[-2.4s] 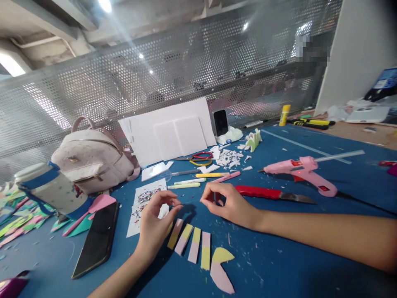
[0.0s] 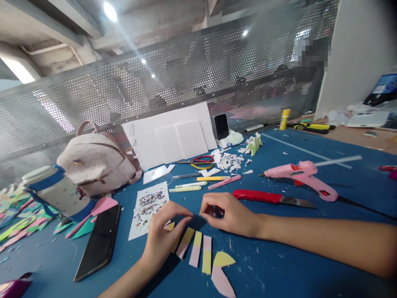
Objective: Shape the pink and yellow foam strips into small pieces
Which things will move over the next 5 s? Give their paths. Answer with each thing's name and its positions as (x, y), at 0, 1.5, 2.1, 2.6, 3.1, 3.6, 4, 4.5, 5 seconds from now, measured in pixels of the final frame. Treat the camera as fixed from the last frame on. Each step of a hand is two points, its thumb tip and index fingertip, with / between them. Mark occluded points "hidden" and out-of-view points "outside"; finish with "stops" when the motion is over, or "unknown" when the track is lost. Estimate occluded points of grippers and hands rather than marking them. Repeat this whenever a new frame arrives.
left hand: (190, 215)/(193, 217) (195, 222)/(195, 223) (190, 222)/(197, 223) (190, 222)/(198, 223) stops
right hand: (204, 214)/(205, 217) (200, 228)/(200, 224) (206, 221)/(204, 220) (207, 218)/(202, 221) (208, 218)/(202, 222) stops

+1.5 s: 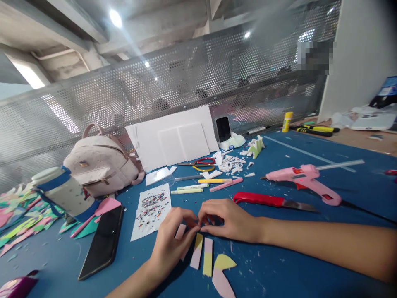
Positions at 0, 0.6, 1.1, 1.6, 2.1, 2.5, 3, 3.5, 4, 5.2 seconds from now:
thin beading wire: (208, 221) (207, 218) (206, 217) (207, 218) (206, 217) (206, 217) (206, 217) (207, 218) (206, 218) (210, 210)
left hand: (196, 224)/(196, 225) (191, 224)/(198, 225) (191, 223)/(199, 225) (192, 223)/(199, 226) (193, 224)/(200, 226) (193, 225)/(200, 226) (194, 225)/(201, 227) (193, 225)/(201, 228) (192, 224)/(201, 226) (171, 206)/(176, 197)
right hand: (201, 230)/(201, 226) (207, 223)/(205, 223) (208, 220)/(202, 223) (209, 221)/(203, 224) (208, 220)/(202, 224) (208, 221)/(203, 225) (208, 221)/(202, 224) (208, 221)/(203, 226) (208, 223)/(202, 227) (204, 212)/(204, 214)

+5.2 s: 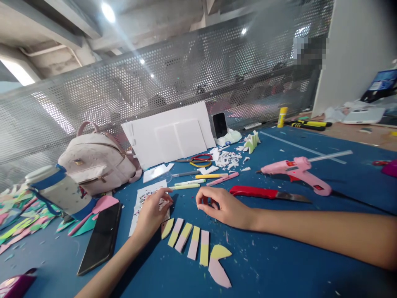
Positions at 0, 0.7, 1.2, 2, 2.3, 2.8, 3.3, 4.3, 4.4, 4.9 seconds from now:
left hand: (168, 201)/(173, 192) (169, 201)/(174, 193) (169, 201)/(174, 191) (180, 209)/(184, 196) (183, 209)/(184, 196) (185, 209)/(184, 196) stops

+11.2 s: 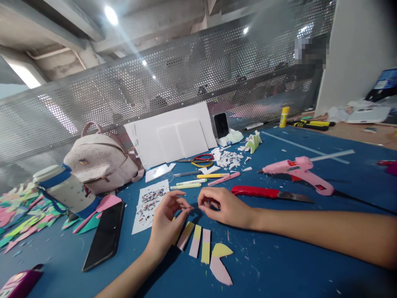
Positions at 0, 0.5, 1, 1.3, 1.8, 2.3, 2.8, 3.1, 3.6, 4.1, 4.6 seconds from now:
left hand: (190, 207)/(185, 195) (191, 207)/(186, 195) (190, 207)/(185, 195) (191, 207)/(185, 195) (193, 210)/(188, 197) (194, 214)/(192, 201) (194, 214)/(192, 201) (193, 213)/(192, 200) (197, 224)/(199, 214) (202, 230)/(206, 226) (202, 229)/(208, 231)
right hand: (204, 207)/(202, 209) (204, 208)/(202, 209) (204, 207)/(202, 210) (204, 208)/(203, 210) (204, 209)/(203, 212) (205, 216)/(201, 216) (202, 218)/(200, 216) (202, 214)/(201, 215) (208, 208)/(207, 209) stops

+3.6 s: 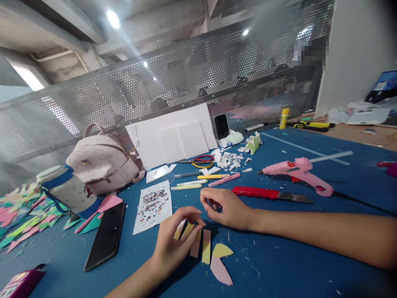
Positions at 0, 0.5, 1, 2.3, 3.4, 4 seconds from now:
left hand: (197, 224)/(199, 214) (202, 230)/(206, 226) (203, 230)/(208, 232) (201, 225)/(205, 223) (176, 200)/(179, 191) (172, 198)/(178, 190)
right hand: (208, 208)/(207, 210) (209, 210)/(204, 212) (209, 210)/(206, 216) (208, 212)/(206, 217) (204, 185)/(207, 189) (207, 181)/(209, 185)

